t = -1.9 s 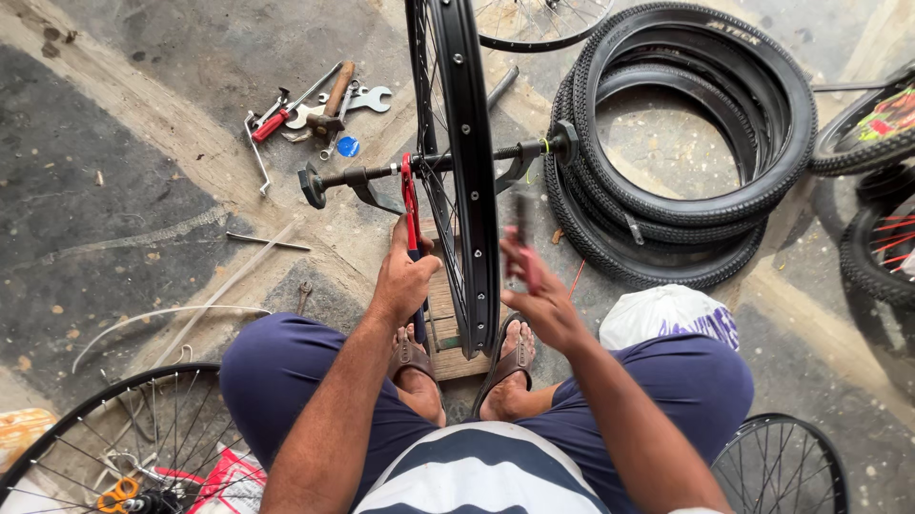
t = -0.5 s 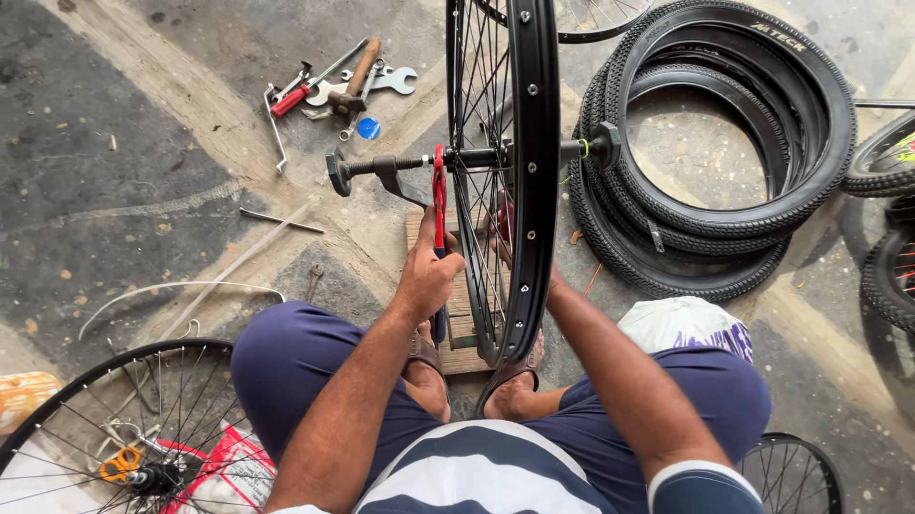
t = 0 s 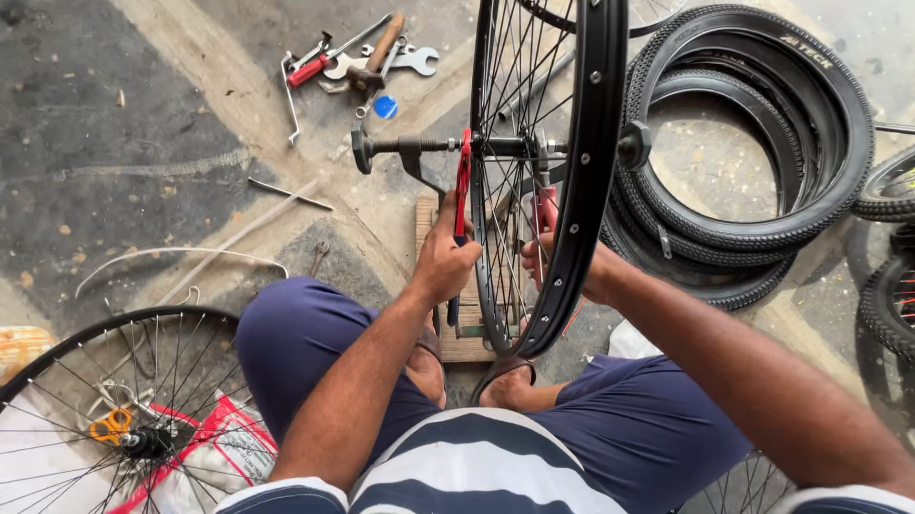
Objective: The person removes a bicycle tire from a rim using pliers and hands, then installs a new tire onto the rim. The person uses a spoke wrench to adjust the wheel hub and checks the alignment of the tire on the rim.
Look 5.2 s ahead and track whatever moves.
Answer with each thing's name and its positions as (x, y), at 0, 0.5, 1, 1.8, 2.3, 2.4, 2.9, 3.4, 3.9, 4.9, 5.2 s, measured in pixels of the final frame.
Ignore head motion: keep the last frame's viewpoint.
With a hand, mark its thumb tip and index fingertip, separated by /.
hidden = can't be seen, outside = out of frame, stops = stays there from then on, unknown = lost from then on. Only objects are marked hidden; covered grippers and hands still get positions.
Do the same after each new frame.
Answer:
black spoked bicycle wheel: (536, 150) (536, 150) (536, 150) (551, 148) (544, 139) (549, 141) (547, 151) (531, 191) (531, 191) (528, 162) (527, 156)
red slip-joint pliers with blue grips: (462, 207) (467, 209) (474, 337) (728, 411) (645, 357) (637, 347) (591, 289) (571, 317) stops
combination pliers with red handles: (543, 200) (540, 208) (624, 286) (709, 314) (631, 270) (627, 271) (584, 265) (596, 282) stops
left hand: (472, 244)/(463, 198) (472, 248)/(455, 188) (454, 280)/(433, 225) (523, 380)/(509, 306) (510, 336)/(496, 336) (512, 339)/(500, 337) (500, 344)/(495, 343) (448, 286)/(445, 278) (440, 281)/(435, 278) (454, 290)/(448, 292) (518, 372)/(493, 336)
right hand: (538, 241)/(526, 251) (526, 261)/(528, 225) (578, 325)/(582, 287) (645, 323)/(660, 301) (588, 285)/(604, 271) (584, 288)/(599, 277) (569, 292)/(593, 269) (527, 296)/(521, 299) (533, 300)/(531, 300) (532, 149)/(535, 144) (533, 147)/(534, 138)

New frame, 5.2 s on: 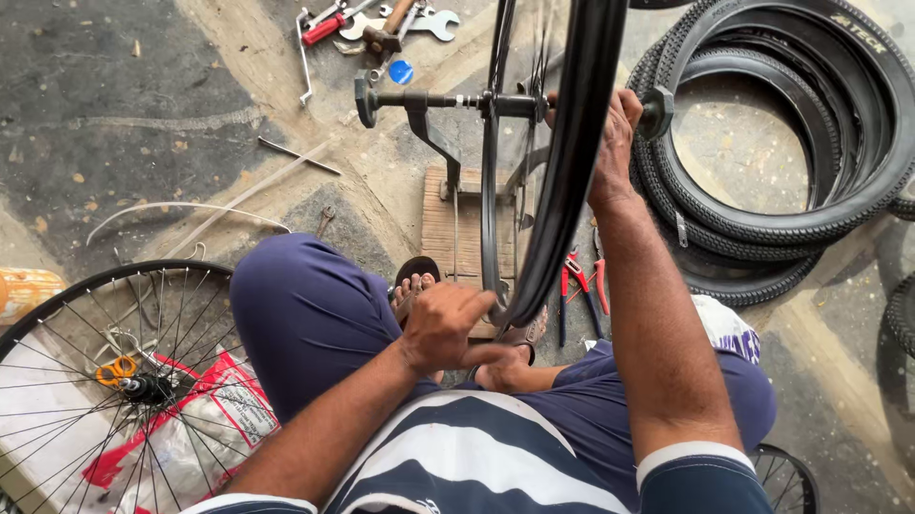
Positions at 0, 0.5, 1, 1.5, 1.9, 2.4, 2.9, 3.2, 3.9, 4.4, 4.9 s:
black spoked bicycle wheel: (543, 121) (541, 124) (547, 159) (546, 161) (567, 143) (564, 131) (569, 136) (576, 137) (576, 141) (585, 132) (582, 125)
small round metal spoke wrench: hidden hidden hidden hidden hidden hidden (560, 252) (540, 248) (526, 237) (513, 265) (505, 252)
left hand: (513, 347)/(490, 309) (490, 311)/(486, 304) (493, 307)/(488, 295) (509, 325)/(494, 303) (489, 198)/(487, 182) (502, 232)/(491, 196) (504, 216)/(507, 214) (514, 216)/(521, 214) (520, 218)/(526, 216) (518, 268)/(522, 255) (534, 272)/(516, 238)
right hand: (550, 114)/(551, 104) (560, 106)/(558, 109) (559, 102)/(564, 101) (553, 102)/(549, 93) (542, 275)/(541, 272) (497, 288)/(496, 280) (566, 253)/(559, 242) (539, 255)/(533, 232) (526, 260)/(521, 253) (524, 269)/(525, 261) (511, 304)/(515, 293)

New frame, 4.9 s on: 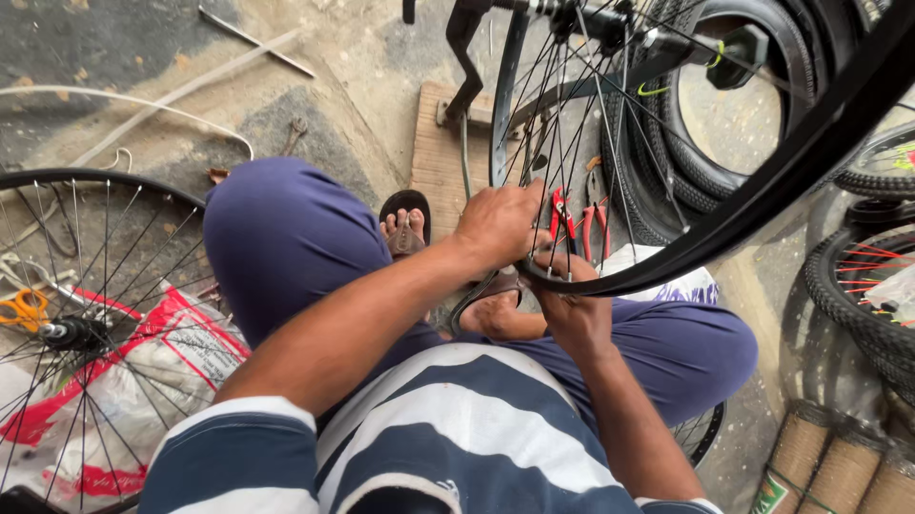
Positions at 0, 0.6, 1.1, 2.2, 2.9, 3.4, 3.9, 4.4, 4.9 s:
black spoked bicycle wheel: (650, 79) (654, 87) (646, 96) (651, 93) (633, 94) (639, 92) stops
small round metal spoke wrench: (534, 217) (531, 198) (524, 224) (543, 203) (517, 230) (517, 220) (525, 223) (519, 231) (511, 220)
left hand: (548, 238)/(531, 195) (547, 215)/(543, 187) (533, 244)/(518, 219) (548, 181)/(526, 141) (555, 188)/(535, 157) (553, 189)/(530, 147) (540, 176)/(524, 134) (542, 179)/(528, 136) (537, 173)/(520, 127)
right hand: (529, 275)/(536, 264) (553, 285)/(551, 281) (558, 283)/(558, 277) (544, 217)/(550, 201) (538, 231)/(516, 218) (521, 230)/(516, 212) (523, 218)/(514, 202) (541, 230)/(509, 209) (495, 227)/(515, 218)

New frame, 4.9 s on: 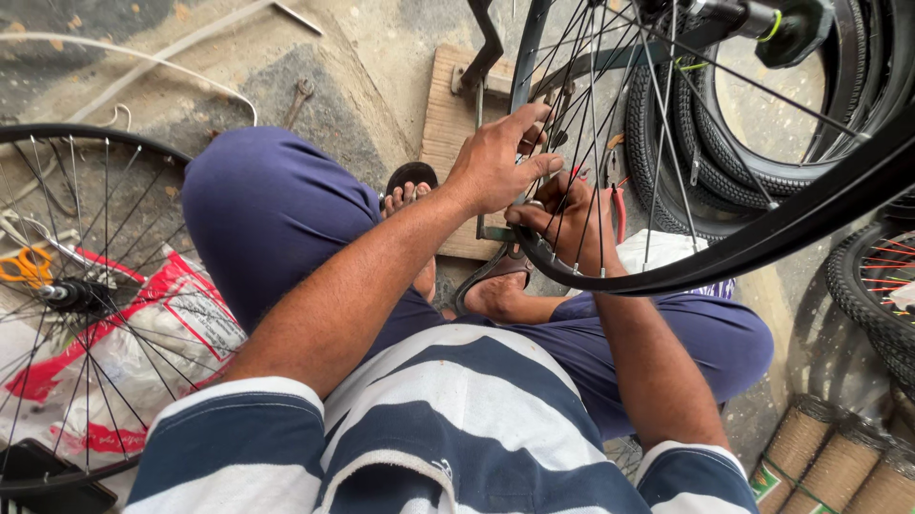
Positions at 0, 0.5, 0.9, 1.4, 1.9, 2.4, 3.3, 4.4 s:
black spoked bicycle wheel: (683, 79) (676, 73) (675, 69) (654, 53) (642, 66) (604, 92) (630, 106) (615, 114)
small round metal spoke wrench: (529, 208) (533, 196) (535, 181) hidden hidden hidden hidden hidden
left hand: (561, 160)/(545, 110) (538, 157)/(533, 157) (539, 166)/(530, 162) (537, 207)/(526, 191) (577, 154)/(567, 151) (515, 265)/(520, 238) (610, 305)/(587, 258) (524, 263)/(526, 238)
right hand: (512, 215)/(533, 207) (536, 196)/(538, 175) (545, 190)/(539, 176) (543, 212)/(547, 190) (527, 190)/(539, 179) (600, 205)/(603, 188) (544, 194)/(538, 209) (540, 195)/(535, 218)

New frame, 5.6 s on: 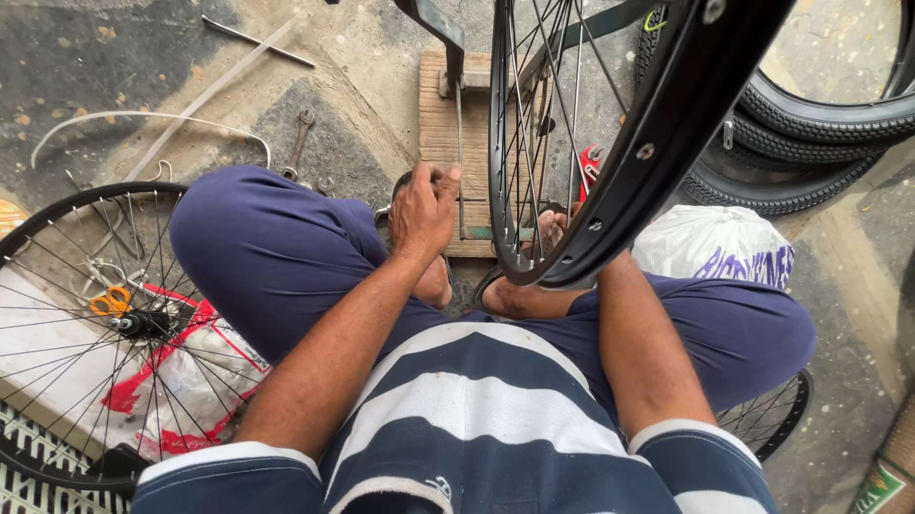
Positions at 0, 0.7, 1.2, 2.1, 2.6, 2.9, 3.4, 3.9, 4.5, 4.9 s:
left hand: (458, 168)/(441, 177) (480, 201)/(495, 219) (484, 250)/(477, 238) (507, 260)/(502, 236) (508, 261)/(503, 238) (508, 260)/(502, 236) (516, 263)/(507, 249) (506, 257)/(502, 233) (518, 282)/(513, 257) (501, 239)/(491, 216)
right hand: (551, 185)/(561, 187) (523, 203)/(542, 158) (519, 205)/(542, 161) stops

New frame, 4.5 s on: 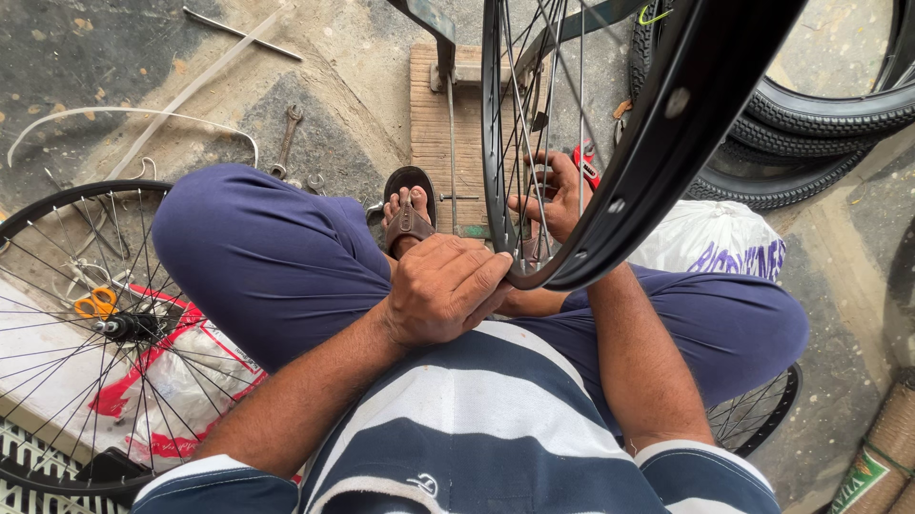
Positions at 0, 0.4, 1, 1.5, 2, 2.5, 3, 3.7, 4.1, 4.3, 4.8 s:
black spoked bicycle wheel: (600, 93) (600, 100) (599, 99) (579, 120) (732, 290) (732, 290) (732, 290) (671, 286) (575, 51) outside (430, 5)
metal truing stand with wooden base: (473, 117) (473, 117) (473, 117) (473, 117) (473, 117) (473, 117) (473, 117) (469, 169) (489, 85) (482, 77) (479, 96)
left hand: (512, 282)/(506, 257) (493, 239)/(482, 216) (492, 261)/(488, 235) (519, 295)/(505, 265) (526, 333)/(510, 287) (283, 449)/(257, 441) outside (437, 90)/(390, 71) (489, 237)/(421, 193) (541, 269)/(452, 208) (642, 499)/outside
right hand: (509, 201)/(531, 157) (507, 199)/(530, 156) (508, 203)/(529, 160) (517, 191)/(530, 159) outside (781, 208)/(787, 198) (708, 181)/(713, 177) (547, 394)/(642, 344) (718, 109)/(789, 64) (640, 78)/(678, 73) (601, 103)/(603, 102)

